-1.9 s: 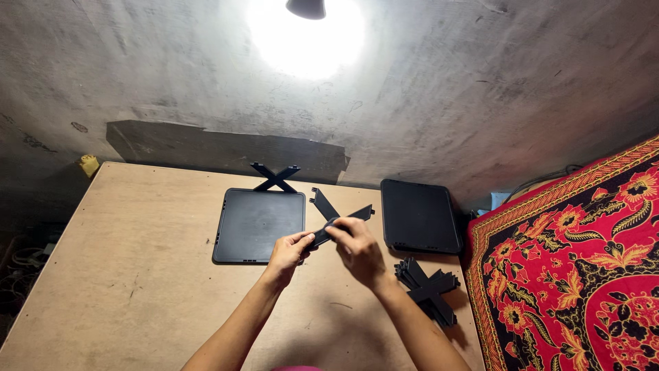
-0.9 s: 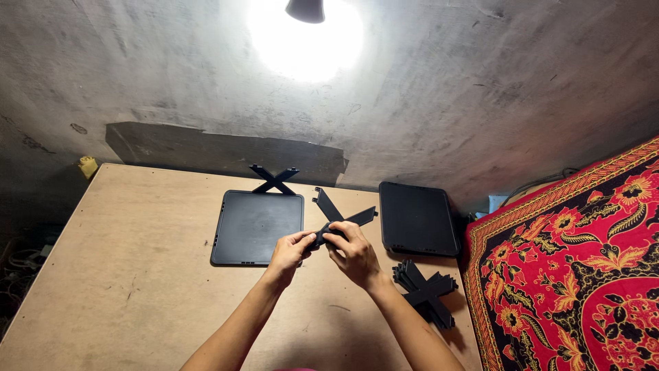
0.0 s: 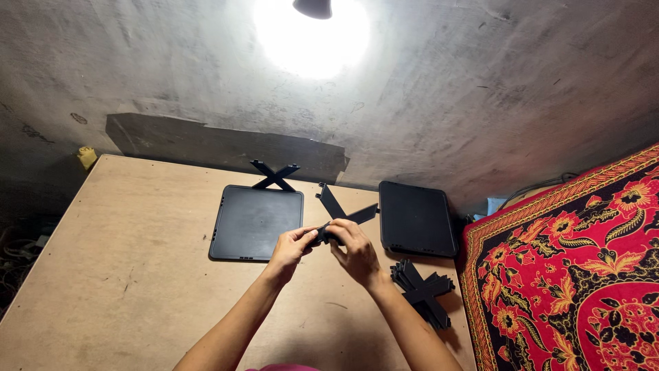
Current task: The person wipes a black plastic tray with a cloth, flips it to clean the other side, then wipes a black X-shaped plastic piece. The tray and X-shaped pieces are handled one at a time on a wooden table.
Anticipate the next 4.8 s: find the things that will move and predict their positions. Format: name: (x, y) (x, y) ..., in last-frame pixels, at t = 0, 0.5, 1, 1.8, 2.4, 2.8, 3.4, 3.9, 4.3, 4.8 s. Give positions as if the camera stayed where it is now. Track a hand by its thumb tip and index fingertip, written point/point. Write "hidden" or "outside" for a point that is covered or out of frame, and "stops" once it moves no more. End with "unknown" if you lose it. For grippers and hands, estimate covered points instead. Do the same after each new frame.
small dark cloth: (329, 233) (386, 210) (331, 229) (331, 227) (391, 209) (334, 229) (382, 203) (353, 219) (385, 211) (348, 220)
right hand: (331, 241)/(330, 229) (383, 212)/(385, 201) (334, 238)/(330, 224) (333, 236)/(330, 225) (389, 210)/(388, 201) (337, 239)/(333, 227) (379, 208)/(379, 198) (352, 229)/(349, 218) (382, 212)/(383, 203) (348, 232)/(344, 221)

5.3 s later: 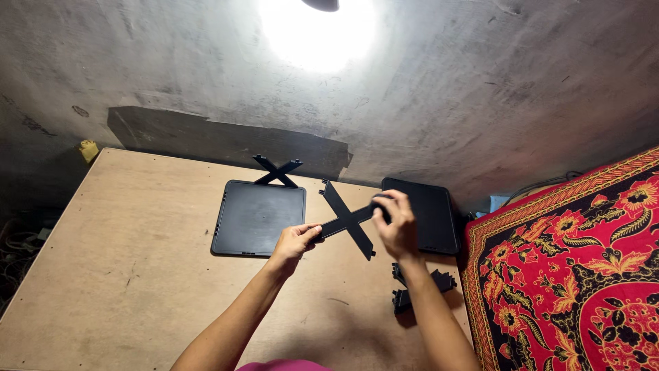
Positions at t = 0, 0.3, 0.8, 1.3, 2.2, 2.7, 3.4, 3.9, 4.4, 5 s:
small dark cloth: (381, 204) (332, 226) (396, 208) (334, 230) (333, 229) (385, 207) (381, 212) (335, 228) (393, 211) (363, 218)
right hand: (378, 209)/(377, 199) (334, 236)/(331, 224) (393, 207)/(395, 200) (335, 241)/(330, 227) (337, 239)/(333, 225) (385, 210)/(385, 199) (380, 215)/(378, 206) (338, 238)/(333, 227) (391, 211)/(391, 202) (361, 228)/(359, 217)

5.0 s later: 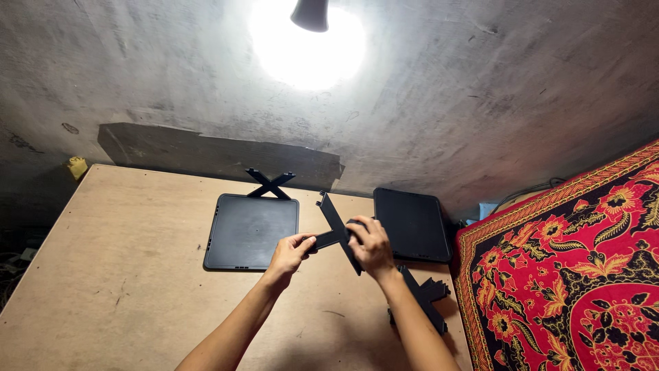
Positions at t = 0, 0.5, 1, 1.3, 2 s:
small dark cloth: (354, 228) (355, 225) (377, 222) (380, 214) (382, 219)
right hand: (353, 237)/(350, 226) (357, 234)/(352, 224) (376, 226)/(374, 217) (378, 216)/(378, 206) (383, 219)/(381, 210)

